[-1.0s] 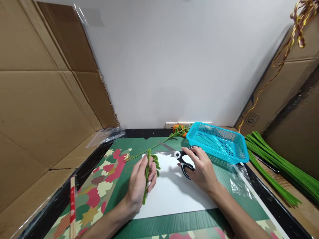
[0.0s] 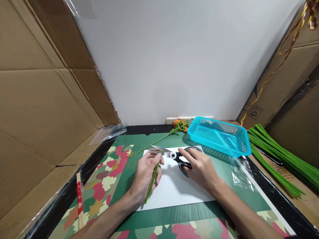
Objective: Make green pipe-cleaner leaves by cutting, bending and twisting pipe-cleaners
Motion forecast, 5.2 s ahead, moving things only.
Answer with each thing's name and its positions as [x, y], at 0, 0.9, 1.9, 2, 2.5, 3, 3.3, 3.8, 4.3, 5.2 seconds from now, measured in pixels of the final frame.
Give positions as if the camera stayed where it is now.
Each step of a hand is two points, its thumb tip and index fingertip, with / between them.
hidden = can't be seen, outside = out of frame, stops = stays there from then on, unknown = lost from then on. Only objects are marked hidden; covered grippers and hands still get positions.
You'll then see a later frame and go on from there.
right hand: [189, 161]/[179, 151] [188, 163]/[179, 152] [186, 163]/[180, 154] [186, 163]/[180, 154] [186, 167]/[178, 154] [185, 167]/[176, 151] stops

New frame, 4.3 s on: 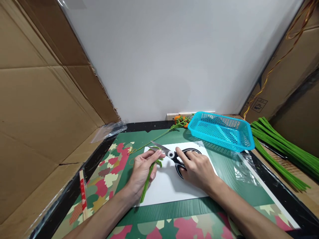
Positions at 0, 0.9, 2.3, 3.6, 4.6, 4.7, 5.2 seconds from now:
black and white scissors: [173, 156] [173, 158] [176, 160] [188, 147] [187, 148] [187, 147] [183, 158]
green pipe cleaner: [149, 177] [149, 178] [152, 179] [156, 176] [155, 176] [154, 178] [148, 177]
left hand: [161, 150]/[161, 157] [161, 150]/[161, 158] [164, 152]/[163, 161] [169, 155]/[168, 152] [170, 156]/[170, 151] [169, 153]/[168, 152] [154, 145]/[154, 153]
right hand: [186, 164]/[176, 149] [184, 164]/[174, 147] [185, 166]/[181, 157] [196, 157]/[190, 149] [191, 155]/[186, 145] [185, 155]/[185, 146] [178, 173]/[179, 165]

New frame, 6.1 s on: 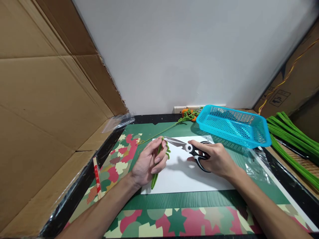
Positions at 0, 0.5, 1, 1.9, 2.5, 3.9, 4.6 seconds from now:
black and white scissors: [192, 149] [191, 149] [191, 149] [198, 159] [199, 148] [199, 144] [198, 142]
green pipe cleaner: [158, 165] [158, 166] [159, 166] [156, 165] [157, 164] [157, 172] [165, 173]
green pipe cleaner: hidden hidden hidden [157, 177] [161, 174] [160, 175] [170, 170]
left hand: [163, 139]/[163, 147] [164, 139]/[164, 148] [164, 139]/[164, 148] [167, 148]/[162, 158] [163, 140]/[166, 150] [168, 145]/[161, 154] [175, 159]/[181, 144]
right hand: [190, 156]/[187, 145] [194, 154]/[187, 145] [193, 154]/[188, 145] [198, 180]/[205, 173] [196, 161]/[194, 150] [209, 149]/[199, 138] [205, 149]/[199, 140]

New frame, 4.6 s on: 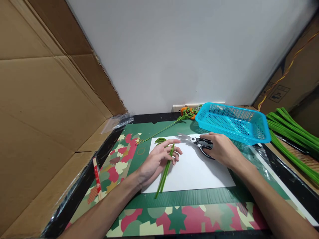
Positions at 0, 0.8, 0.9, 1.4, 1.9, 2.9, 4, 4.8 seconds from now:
green pipe cleaner: [164, 172] [175, 169] [172, 175] [165, 177] [169, 171] [174, 166] [191, 144] [191, 146]
green pipe cleaner: [167, 169] [178, 165] [182, 172] stops
left hand: [174, 158]/[180, 143] [180, 151]/[176, 157] [181, 154]/[177, 161] [182, 155]/[179, 163] [183, 155]/[182, 159] [184, 157]/[181, 161] [184, 159]/[182, 172] [184, 160]/[185, 169]
right hand: [204, 147]/[198, 138] [201, 147]/[197, 137] [200, 147]/[196, 140] [201, 148]/[197, 142] [185, 156]/[183, 158] [190, 143]/[194, 155] [207, 125]/[208, 134] [195, 133]/[194, 138]

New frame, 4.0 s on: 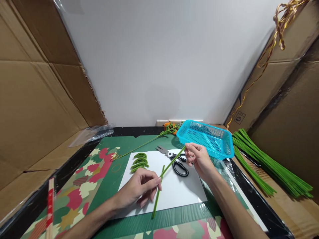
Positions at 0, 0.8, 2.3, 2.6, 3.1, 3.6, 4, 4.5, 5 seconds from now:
green pipe cleaner: [171, 163] [170, 164] [170, 157] [170, 161] [171, 164] [166, 159] [166, 161] [168, 169] [165, 171]
left hand: [163, 179]/[161, 193] [163, 180]/[164, 190] [164, 173]/[160, 185] [167, 179]/[162, 189] [167, 182]/[160, 191] [167, 185]/[159, 194] [166, 189]/[155, 197] [163, 188]/[150, 197] [154, 192]/[143, 195]
right hand: [186, 144]/[187, 152] [174, 152]/[174, 156] [173, 153]/[174, 150] [173, 153]/[175, 149] [174, 152]/[175, 151] [160, 170]/[161, 161] [162, 172]/[161, 162] [171, 160]/[170, 150] [177, 153]/[177, 146]

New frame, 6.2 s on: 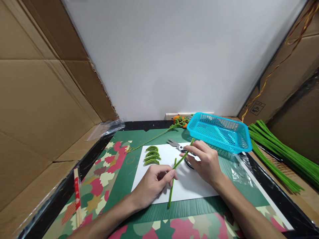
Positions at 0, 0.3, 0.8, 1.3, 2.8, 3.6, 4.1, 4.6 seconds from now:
green pipe cleaner: [183, 157] [179, 157] [179, 151] [176, 161] [181, 166] [180, 167] [176, 166] [176, 168]
left hand: [176, 170]/[176, 183] [171, 163]/[175, 173] [174, 162]/[176, 173] [181, 174]/[183, 186] [181, 173]/[185, 181] [183, 181]/[184, 190] [179, 179]/[181, 183] [182, 183]/[182, 190]
right hand: [184, 152]/[183, 150] [183, 156]/[180, 163] [180, 153]/[178, 154] [176, 160]/[179, 163] [184, 160]/[176, 160] [180, 158]/[179, 163] [178, 162]/[171, 160] [178, 163]/[175, 158]

